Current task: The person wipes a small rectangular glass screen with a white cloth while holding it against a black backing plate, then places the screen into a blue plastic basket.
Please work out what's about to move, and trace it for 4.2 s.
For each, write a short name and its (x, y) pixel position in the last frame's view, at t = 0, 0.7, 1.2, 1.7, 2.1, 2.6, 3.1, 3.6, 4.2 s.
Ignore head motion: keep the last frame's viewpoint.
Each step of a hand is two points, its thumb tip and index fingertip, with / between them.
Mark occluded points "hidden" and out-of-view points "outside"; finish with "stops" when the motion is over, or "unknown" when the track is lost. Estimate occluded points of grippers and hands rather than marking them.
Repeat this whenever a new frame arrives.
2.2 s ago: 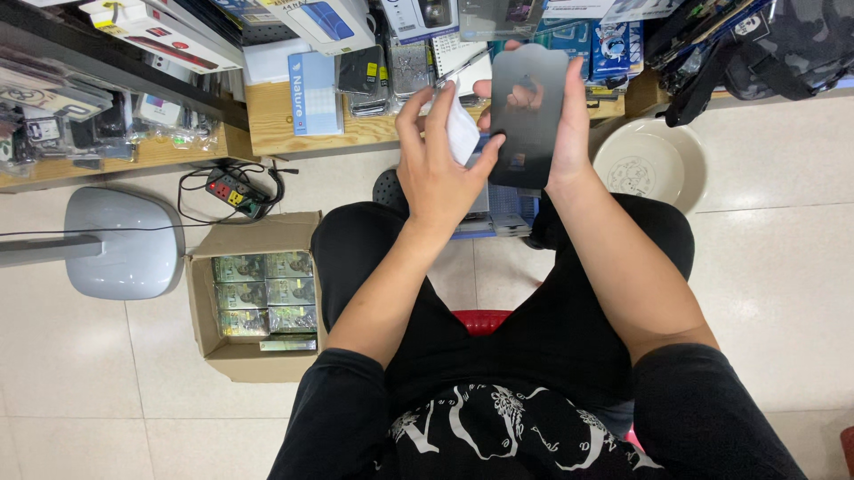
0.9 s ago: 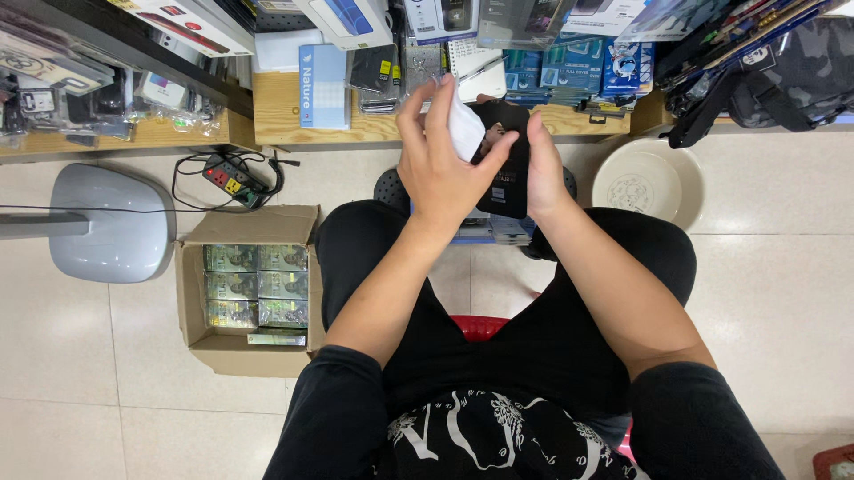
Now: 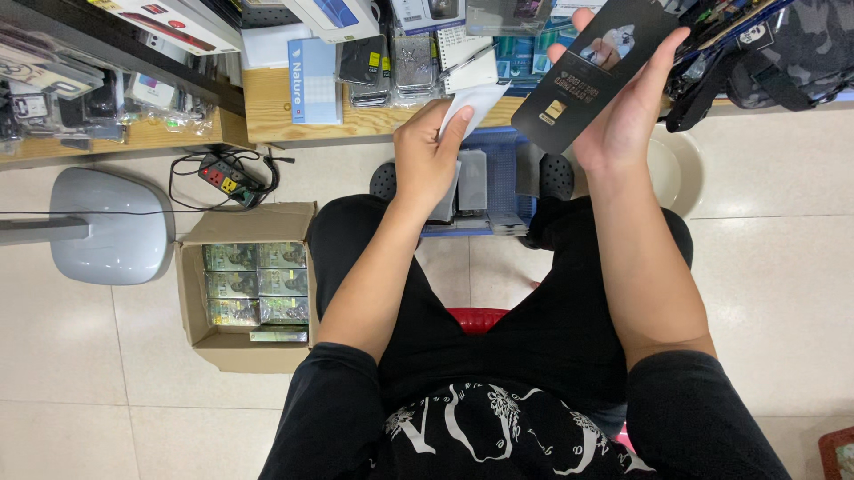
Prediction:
glass screen protector on black backing: (592, 73) (533, 144) (521, 140) (525, 144) (531, 135) (592, 80) (574, 87) (561, 73) (544, 87)
white protective sleeve: (474, 105) (458, 111) (465, 115) (465, 119) (466, 130) (468, 125) (468, 128) (465, 133) (470, 139)
left hand: (464, 111)/(469, 115) (458, 112)/(454, 109) (451, 116)/(467, 101) (441, 127)/(468, 107) (481, 130)/(483, 109) (470, 119)/(478, 110) (474, 122)/(476, 120) (476, 121)/(480, 120) (483, 128)/(489, 123)
right hand: (681, 38)/(607, 3) (571, 112)/(529, 57) (543, 120)/(529, 45) (544, 112)/(522, 54) (558, 102)/(522, 59) (680, 36)/(607, 7) (655, 37)/(590, 25) (642, 40)/(615, 24) (617, 43)/(611, 34)

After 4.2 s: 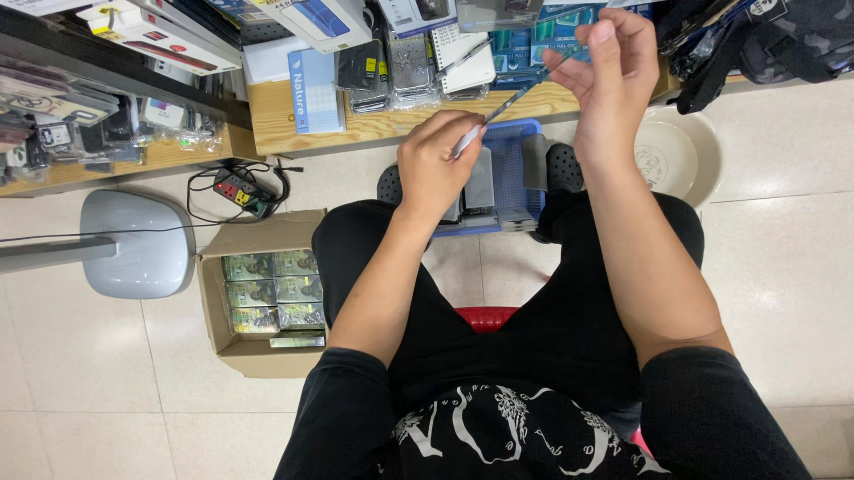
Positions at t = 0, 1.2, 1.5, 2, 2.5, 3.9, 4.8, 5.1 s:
glass screen protector on black backing: (534, 83) (493, 129) (489, 136) hidden hidden hidden hidden hidden
white protective sleeve: (467, 139) (483, 181) (487, 170) (471, 158) (477, 120) (443, 205) hidden hidden
white protective sleeve: (479, 180) (479, 180) (479, 180) (479, 180) (479, 180) (479, 180) (410, 124) (418, 126)
left hand: (476, 128)/(482, 122) (485, 129)/(490, 134) (467, 120)/(471, 112) (449, 104)/(448, 103) (369, 91)/(359, 76) (546, 253)/(533, 232) (338, 82)/(435, 76) (333, 78)/(456, 80)
right hand: (603, 32)/(599, 22) (522, 84)/(501, 78) (523, 83)/(504, 80) (493, 123)/(481, 104) (484, 129)/(483, 128) (491, 205)/(497, 201) (437, 174)/(432, 176) (433, 189)/(433, 185)

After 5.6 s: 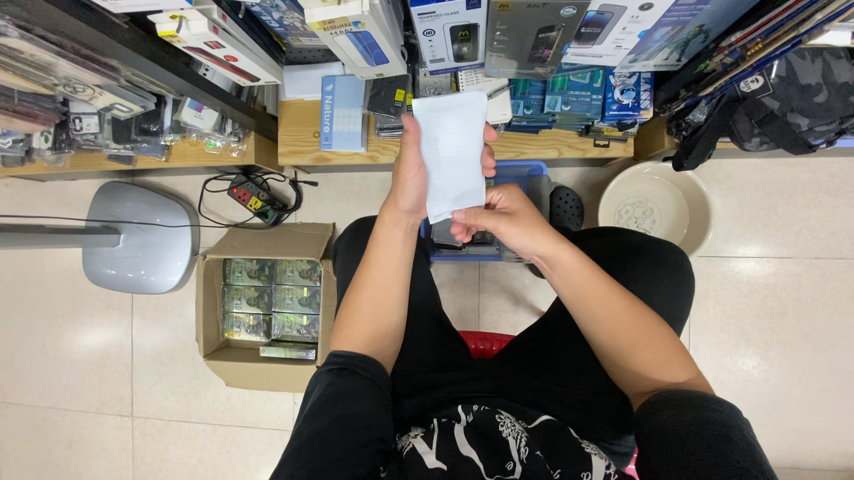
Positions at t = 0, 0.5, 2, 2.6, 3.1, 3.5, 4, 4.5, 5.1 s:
white protective sleeve: (452, 155) (446, 149) (505, 240) (506, 226) (516, 241) (518, 253) (501, 264) (485, 249) (490, 248)
glass screen protector on black backing: hidden hidden (542, 172) (548, 170) (581, 155) (634, 143) (539, 187) (505, 178) (512, 179)
left hand: (400, 116)/(494, 134) (392, 101)/(490, 117) (493, 166)/(563, 219) (513, 172)/(553, 199) (514, 182)/(573, 212) (535, 209)/(578, 226) (505, 170)/(565, 190) (476, 153)/(539, 159) (486, 152)/(541, 171)
right hand: (454, 217)/(456, 224) (460, 213)/(459, 218) (583, 192)/(525, 140) (556, 162)/(555, 167) (642, 115)/(564, 110) (739, 89)/(656, 68) (607, 112)/(532, 117) (618, 104)/(554, 96) (559, 167)/(545, 101)

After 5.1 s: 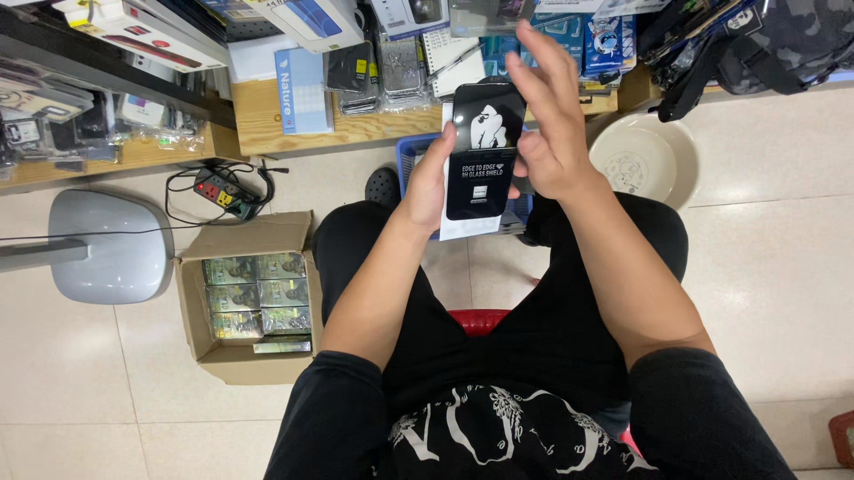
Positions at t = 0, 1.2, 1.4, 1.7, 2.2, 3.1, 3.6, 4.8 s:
white protective sleeve: (468, 225) (458, 228) (463, 228) (461, 219) (415, 199) (457, 228) (457, 221) (466, 223)
glass screen protector on black backing: (483, 152) (476, 152) (483, 153) (463, 141) (392, 111) (477, 155) (463, 141) (463, 138)
left hand: (452, 125)/(514, 140) (440, 129)/(495, 134) (448, 130)/(508, 143) (427, 119)/(475, 104) (341, 96)/(422, 84) (437, 123)/(499, 137) (424, 119)/(455, 101) (422, 110)/(487, 120)
right hand: (531, 140)/(509, 62) (506, 178)/(473, 107) (522, 152)/(507, 72) (473, 177)/(459, 99) (422, 248)/(385, 193) (514, 156)/(495, 75) (463, 196)/(431, 127) (525, 129)/(494, 58)

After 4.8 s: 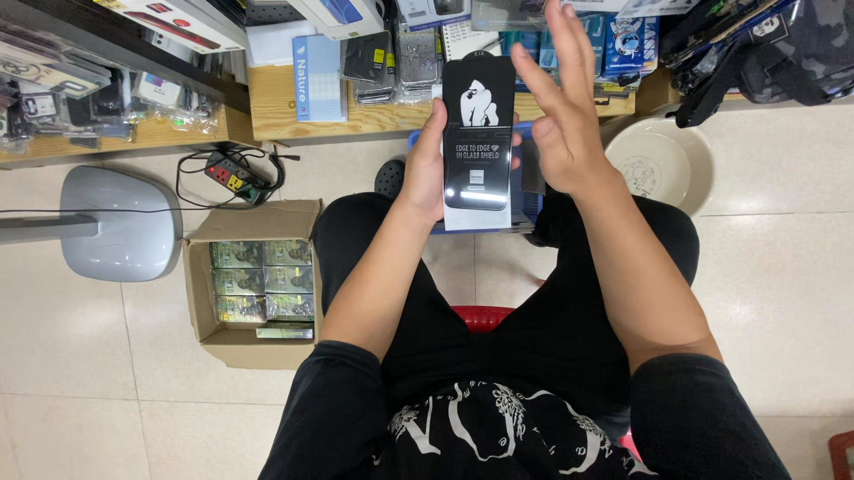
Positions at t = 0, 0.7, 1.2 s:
white protective sleeve: (476, 217) (433, 168) (429, 159)
glass screen protector on black backing: (478, 132) (403, 91) (400, 93)
left hand: (438, 101)/(503, 115) (361, 74)/(422, 61) (352, 71)/(363, 37)
right hand: (542, 124)/(515, 51) (472, 199)/(439, 132) (477, 196)/(445, 134)

